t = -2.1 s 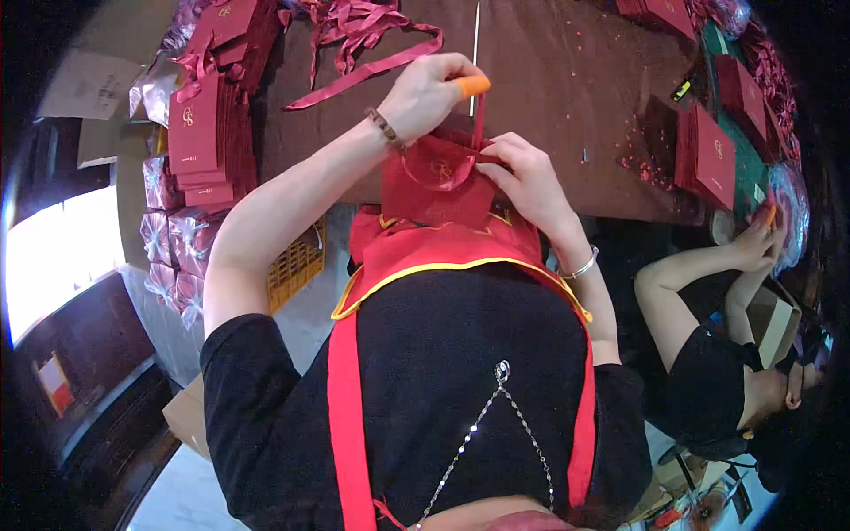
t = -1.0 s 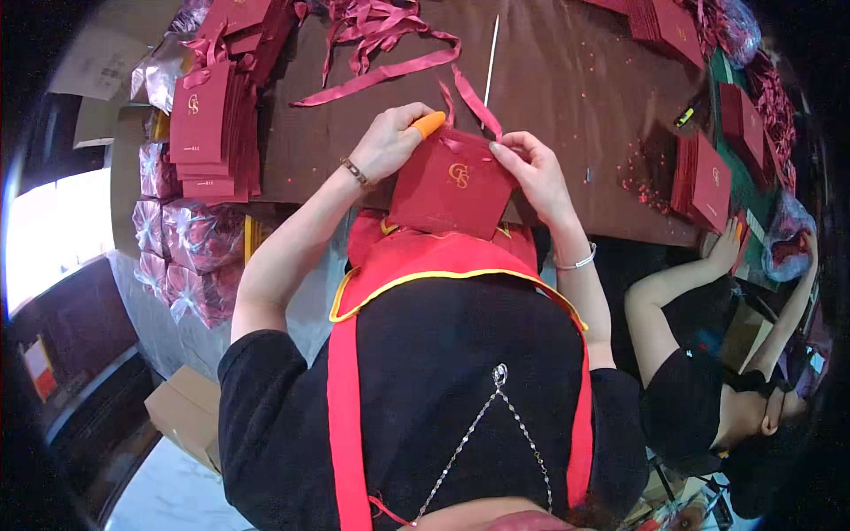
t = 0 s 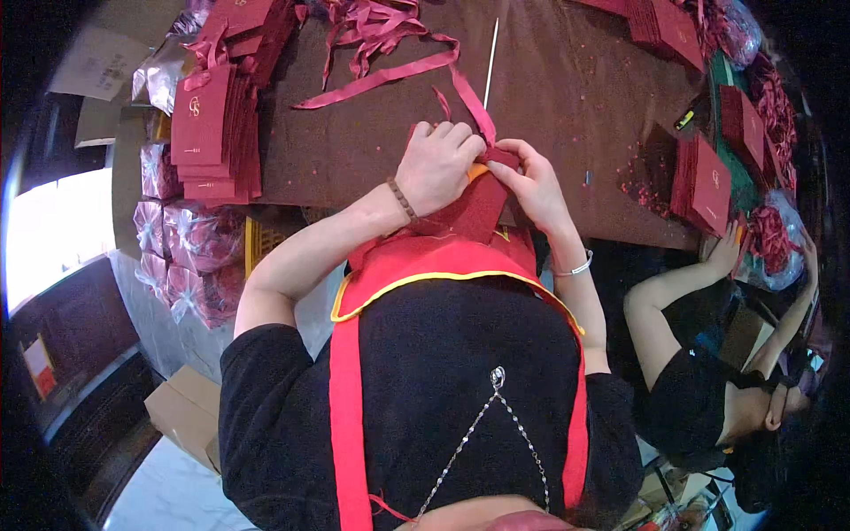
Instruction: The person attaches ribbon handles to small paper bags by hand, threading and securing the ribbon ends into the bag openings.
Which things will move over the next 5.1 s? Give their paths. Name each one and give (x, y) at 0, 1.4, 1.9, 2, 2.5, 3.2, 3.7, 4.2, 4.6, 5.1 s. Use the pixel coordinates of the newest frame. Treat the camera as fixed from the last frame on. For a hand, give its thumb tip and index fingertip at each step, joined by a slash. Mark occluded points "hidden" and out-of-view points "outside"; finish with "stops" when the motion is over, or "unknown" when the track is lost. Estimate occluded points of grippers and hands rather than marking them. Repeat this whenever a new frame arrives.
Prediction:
red paper gift bag: (471, 202) (456, 189) (461, 199) (478, 179) (456, 182) (459, 191) (458, 197) (468, 189) stops
red satin ribbon: (473, 106) (435, 109) (508, 109) (507, 95) (440, 111) (520, 126) (504, 123) (494, 119) (495, 111) (498, 112)
red satin ribbon: (381, 77) (381, 77) (381, 77) (381, 77) (381, 77) (381, 77) (381, 77) (418, 67) (404, 110) (318, 128)
left hand: (477, 165)/(476, 154) (428, 83)/(446, 90) (467, 171)/(494, 175) (459, 145)/(466, 143) (430, 167)/(419, 137) (490, 130)/(501, 118) (448, 159)/(456, 162) (407, 72)/(406, 60) (381, 121)/(396, 109) (422, 98)/(414, 89)
right hand: (491, 166)/(493, 149) (505, 178)/(504, 152) (520, 166)/(524, 137) (532, 154)/(539, 132) (496, 158)/(495, 142) (478, 167)/(489, 149) (480, 180)/(480, 166) (495, 156)/(495, 144) (494, 153)/(498, 141) (480, 157)/(495, 142)

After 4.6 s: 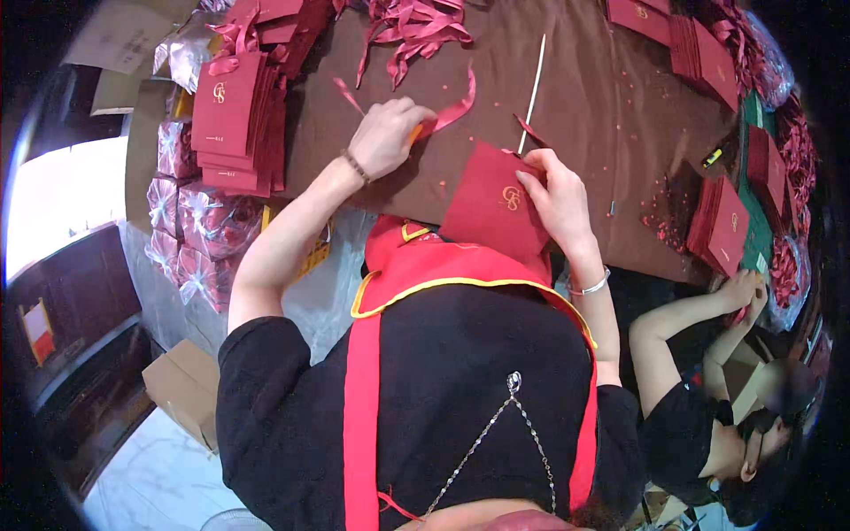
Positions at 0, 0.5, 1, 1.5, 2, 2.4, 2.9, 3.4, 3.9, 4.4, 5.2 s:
red paper gift bag: (495, 203) (491, 205) (496, 202) (501, 207) (501, 211) (502, 211) (506, 217) (502, 219) (489, 214) (480, 220) (473, 218)
red satin ribbon: (530, 130) (533, 132) (534, 132) (530, 131) (533, 131) (534, 132) (533, 131) (534, 136) (534, 135) (532, 147) (532, 157)
red satin ribbon: (438, 119) (349, 130) (362, 150) (365, 177) (369, 176) (372, 175) (379, 173) (383, 172) (374, 135) (421, 179) (435, 192)
left hand: (413, 126)/(429, 115) (457, 107)/(450, 97) (470, 155)/(468, 142) (481, 169)/(480, 161) (487, 167)/(484, 161) (491, 167)/(488, 162) (495, 173)/(496, 167) (492, 172)/(493, 168) (495, 146)/(489, 143) (478, 181)/(470, 177) (502, 170)/(494, 164)
right hand: (524, 173)/(530, 161) (510, 175)/(527, 162) (525, 173)/(530, 162) (517, 168)/(516, 164) (514, 167)/(511, 159) (515, 169)/(511, 159) (513, 177)/(510, 161) (512, 178)/(510, 164) (505, 179)/(513, 168) (494, 194)/(500, 185) (490, 209)/(494, 202)

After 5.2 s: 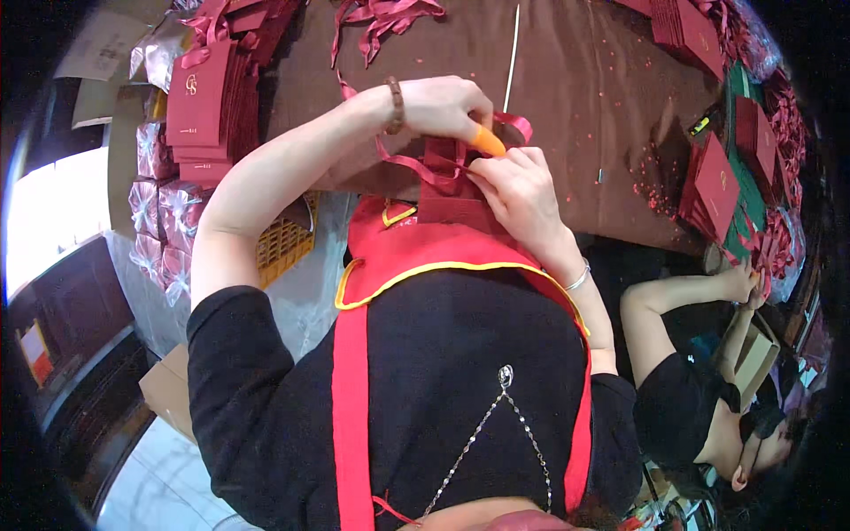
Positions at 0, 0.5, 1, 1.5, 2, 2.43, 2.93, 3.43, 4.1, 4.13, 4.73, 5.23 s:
red paper gift bag: (456, 190) (460, 186) (462, 186) (479, 174) (477, 179) (497, 192) (498, 194) (501, 193) (505, 195) (505, 195) (508, 198) (499, 207)
red satin ribbon: (514, 123) (514, 121) (502, 95) (505, 85) (519, 92) stops
red satin ribbon: (414, 165) (420, 159) (419, 158) (401, 147) (452, 144) (511, 164) (511, 170) (471, 138) (451, 152) (450, 153) (432, 166) (430, 168)
left hand: (483, 139)/(475, 134) (490, 97)/(488, 91) (487, 80)/(481, 47) (354, 83)/(336, 68) (443, 125)/(466, 108) (502, 169)/(508, 160) (501, 176)/(509, 164) (504, 170)/(501, 164) (506, 168)/(506, 162) (504, 168)/(505, 162) (510, 166)/(506, 166) (511, 178)/(502, 172)
right hand: (473, 179)/(477, 172) (479, 170)/(481, 160) (479, 162)/(481, 144) (519, 165)/(532, 135) (532, 167)/(536, 163) (533, 160)/(531, 167) (535, 164)/(527, 166) (535, 164)/(525, 164) (533, 166)/(526, 163) (533, 166)/(526, 164) (531, 169)/(526, 169) (525, 180)/(523, 169)

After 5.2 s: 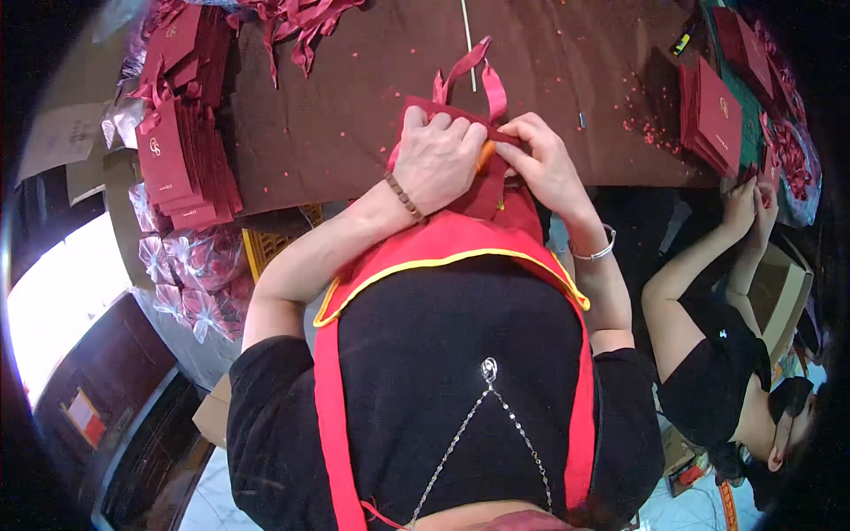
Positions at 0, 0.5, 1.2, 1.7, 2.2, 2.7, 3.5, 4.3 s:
red paper gift bag: (477, 181) (439, 172) (438, 168) (437, 168) (434, 167) (431, 157) (416, 135) (176, 149)
red satin ribbon: (473, 57) (465, 67) (485, 88) (446, 61) (480, 83) (473, 70) (436, 49) (140, 111)
red satin ribbon: (393, 159) (410, 186) (440, 193) (438, 198) (431, 192) (420, 170) (438, 87) (130, 133)
left hand: (481, 147)/(470, 143) (465, 130)/(461, 130) (459, 76)/(456, 85) (433, 90)/(422, 58) (464, 101)/(465, 90) (446, 75)/(452, 80) (389, 126)/(392, 79) (155, 147)/(144, 149)
right hand: (497, 146)/(495, 134) (483, 151)/(483, 134) (487, 145)/(488, 134) (487, 148)/(488, 135) (480, 144)/(479, 130) (476, 137)/(463, 116) (481, 109)/(473, 95) (362, 124)/(361, 127)

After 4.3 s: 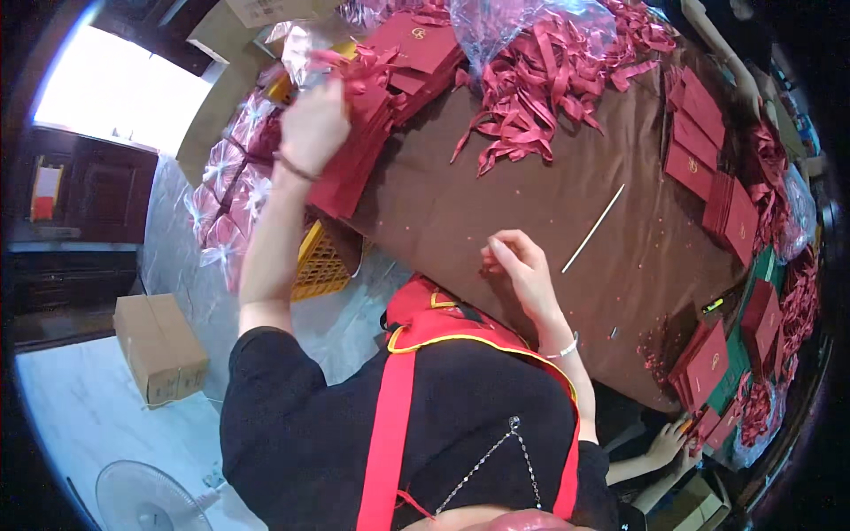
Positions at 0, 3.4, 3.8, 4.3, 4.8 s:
red paper gift bag: (356, 122) (329, 126) stops
red satin ribbon: (340, 69) (345, 90) stops
stack of flat red paper bags: (732, 216) (732, 216) (732, 216) (730, 213) (722, 233)
left hand: (346, 103)/(336, 93) (660, 244)/(669, 224) (679, 188)/(683, 156) (693, 172)/(687, 139) (690, 177)/(692, 176)
right hand: (495, 242)/(489, 242) (740, 287)/(741, 284) (740, 250)/(719, 250) (732, 224)/(728, 226) (721, 253)/(727, 249)

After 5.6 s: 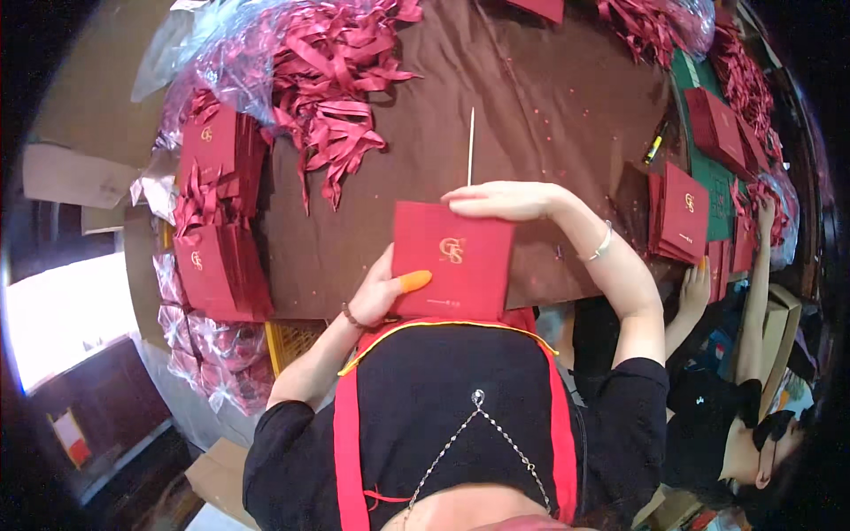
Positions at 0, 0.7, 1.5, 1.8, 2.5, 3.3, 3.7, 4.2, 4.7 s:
stack of flat red paper bags: (452, 262) (476, 195) (505, 216) (500, 187) stops
red paper gift bag: hidden hidden (512, 210) (502, 214) (497, 220) (498, 266) (490, 278) (490, 281) (490, 286)
red satin ribbon: hidden hidden hidden hidden (335, 158) (420, 155) (440, 186) stops
left hand: (429, 272)/(429, 233) (452, 207)/(444, 177) (356, 195)/(360, 183) (339, 203)/(348, 189) (301, 153)/(306, 143) (416, 162)/(433, 148) (463, 238)/(463, 219) (458, 248)/(461, 240) (464, 241)/(469, 236)
right hand: (459, 210)/(449, 199) (553, 121)/(523, 125) (529, 211)/(562, 170) (505, 204)/(522, 156) (504, 197)/(517, 167) (504, 214)/(505, 203) (497, 234)/(496, 222) (496, 235)/(494, 225) (492, 243)/(485, 228)

